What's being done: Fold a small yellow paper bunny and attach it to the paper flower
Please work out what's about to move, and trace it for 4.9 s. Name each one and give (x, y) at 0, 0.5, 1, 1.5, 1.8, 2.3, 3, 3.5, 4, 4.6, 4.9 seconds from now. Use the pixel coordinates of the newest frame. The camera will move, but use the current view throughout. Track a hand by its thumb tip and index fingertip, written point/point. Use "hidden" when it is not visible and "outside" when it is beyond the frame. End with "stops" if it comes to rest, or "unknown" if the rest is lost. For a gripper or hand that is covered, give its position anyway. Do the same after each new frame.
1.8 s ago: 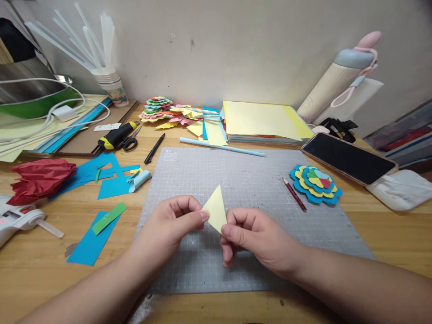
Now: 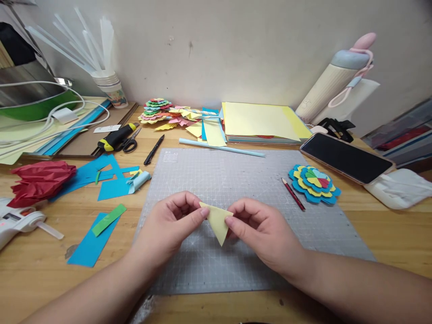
small folded yellow paper: (218, 221) (219, 225) (219, 225) (218, 228) (217, 231) (219, 228) (219, 233) (216, 231) (215, 237) (214, 221) (221, 242)
left hand: (213, 209)/(204, 216) (215, 213)/(214, 223) (216, 211)/(212, 222) (221, 221)/(221, 220) (220, 220)/(211, 229) (213, 214)/(202, 219) (197, 200)/(189, 207) (222, 223)/(210, 235) (215, 223)/(204, 234) (218, 217)/(211, 222) (221, 233)/(216, 241)
right hand: (224, 220)/(226, 224) (222, 221)/(225, 232) (222, 218)/(223, 233) (221, 222)/(223, 239) (222, 226)/(224, 243) (223, 224)/(226, 240) (225, 227)/(232, 245) (219, 230)/(227, 242) (220, 233)/(228, 247) (217, 225)/(222, 238) (223, 228)/(225, 238)

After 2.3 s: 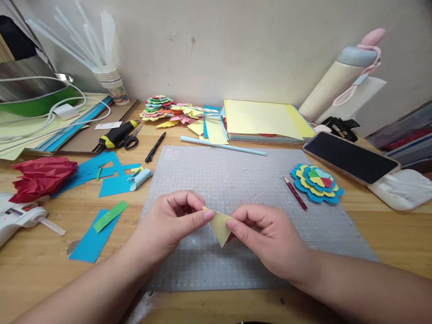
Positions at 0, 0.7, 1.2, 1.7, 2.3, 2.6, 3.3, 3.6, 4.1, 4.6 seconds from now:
small folded yellow paper: (221, 226) (220, 232) (218, 229) (217, 236) (216, 219) (223, 240) (226, 228) (234, 208) (221, 227) (222, 221)
left hand: (215, 212)/(204, 217) (199, 198)/(190, 204) (223, 221)/(211, 233) (217, 222)/(206, 232) (220, 215)/(212, 220) (222, 232)/(218, 239) (207, 228)/(205, 237) (201, 204)/(199, 211) (217, 226)/(218, 232) (212, 220)/(214, 227)
right hand: (225, 222)/(227, 238) (227, 226)/(234, 243) (221, 228)/(228, 241) (222, 231)/(230, 245) (219, 224)/(224, 236) (224, 226)/(227, 236) (237, 213)/(238, 227) (250, 194)/(249, 205) (230, 229)/(222, 227) (238, 215)/(232, 223)

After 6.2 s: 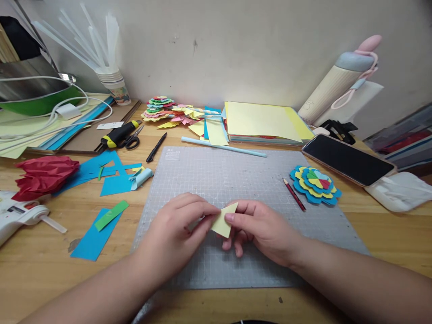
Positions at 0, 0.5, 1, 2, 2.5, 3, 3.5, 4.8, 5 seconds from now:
left hand: (214, 216)/(222, 217) (220, 223)/(225, 213) (212, 211)/(215, 242) (216, 212)/(211, 217) (218, 216)/(210, 221) (219, 216)/(210, 221) (220, 217)/(209, 222) (225, 221)/(221, 229) (225, 222)/(220, 231)
right hand: (221, 216)/(221, 226) (222, 209)/(221, 219) (227, 204)/(224, 214) (228, 210)/(220, 220) (221, 220)/(217, 226) (221, 220)/(218, 228) (221, 222)/(218, 230) (220, 224)/(226, 232) (220, 227)/(226, 234)

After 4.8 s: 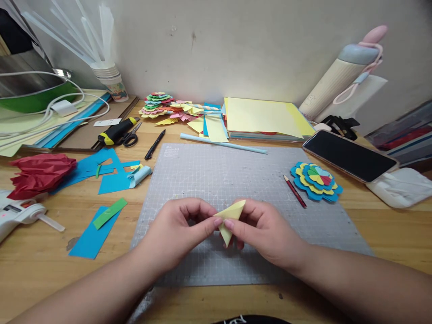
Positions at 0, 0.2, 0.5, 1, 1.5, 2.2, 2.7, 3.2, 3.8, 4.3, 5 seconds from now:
small folded yellow paper: (229, 220) (229, 221) (229, 221) (230, 223) (230, 222) (228, 220) (227, 216) (225, 217) (226, 218) (228, 213) (221, 230)
left hand: (224, 218)/(221, 227) (225, 219)/(220, 228) (224, 219)/(220, 229) (225, 222)/(222, 233) (227, 226)/(224, 231) (220, 219)/(216, 232) (216, 219)/(213, 231) (216, 217)/(212, 229) (219, 215)/(214, 228) (222, 214)/(216, 225) (222, 217)/(218, 224)
right hand: (220, 221)/(225, 230) (219, 224)/(226, 231) (220, 224)/(227, 230) (221, 225)/(230, 232) (222, 221)/(230, 230) (223, 218)/(230, 224) (232, 205)/(232, 207) (237, 204)/(241, 207) (238, 204)/(241, 209) (226, 219)/(226, 219) (222, 232)/(233, 241)

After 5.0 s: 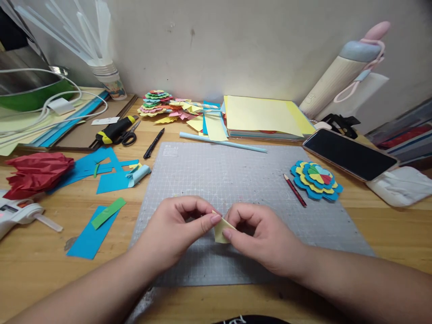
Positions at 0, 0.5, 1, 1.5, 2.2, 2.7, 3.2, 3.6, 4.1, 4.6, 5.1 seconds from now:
small folded yellow paper: (221, 229) (222, 234) (224, 231) (227, 235) (226, 251) (220, 228) (224, 224) (220, 223) (221, 226) stops
left hand: (221, 216)/(218, 224) (221, 216)/(220, 223) (222, 216)/(217, 224) (225, 223)/(220, 231) (228, 231)/(222, 242) (222, 214)/(216, 223) (228, 224)/(220, 234) (224, 217)/(219, 221) (221, 216)/(217, 220) (218, 213)/(217, 217) (216, 208)/(212, 214)
right hand: (222, 232)/(233, 241) (222, 230)/(231, 238) (227, 218)/(232, 229) (228, 219)/(235, 229) (227, 224)/(235, 234) (221, 227)/(227, 230) (223, 226)/(230, 227) (223, 224)/(233, 238) (224, 227)/(236, 240) (224, 230)/(237, 242) (225, 232)/(237, 243)

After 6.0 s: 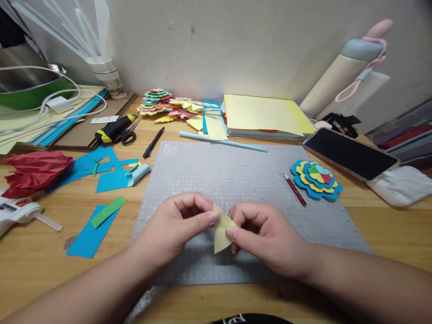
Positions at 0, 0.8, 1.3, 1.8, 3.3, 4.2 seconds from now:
small folded yellow paper: (221, 229) (225, 213) (215, 224) (219, 224) (223, 226) (216, 210)
left hand: (222, 215)/(214, 220) (225, 220)/(220, 227) (218, 226)/(217, 233) (219, 225)/(218, 234) (207, 222)/(208, 230) (206, 210)/(206, 219)
right hand: (224, 231)/(240, 243) (221, 224)/(225, 227) (228, 227)/(226, 231) (230, 224)/(228, 227) (229, 221)/(234, 236) (228, 211)/(229, 219)

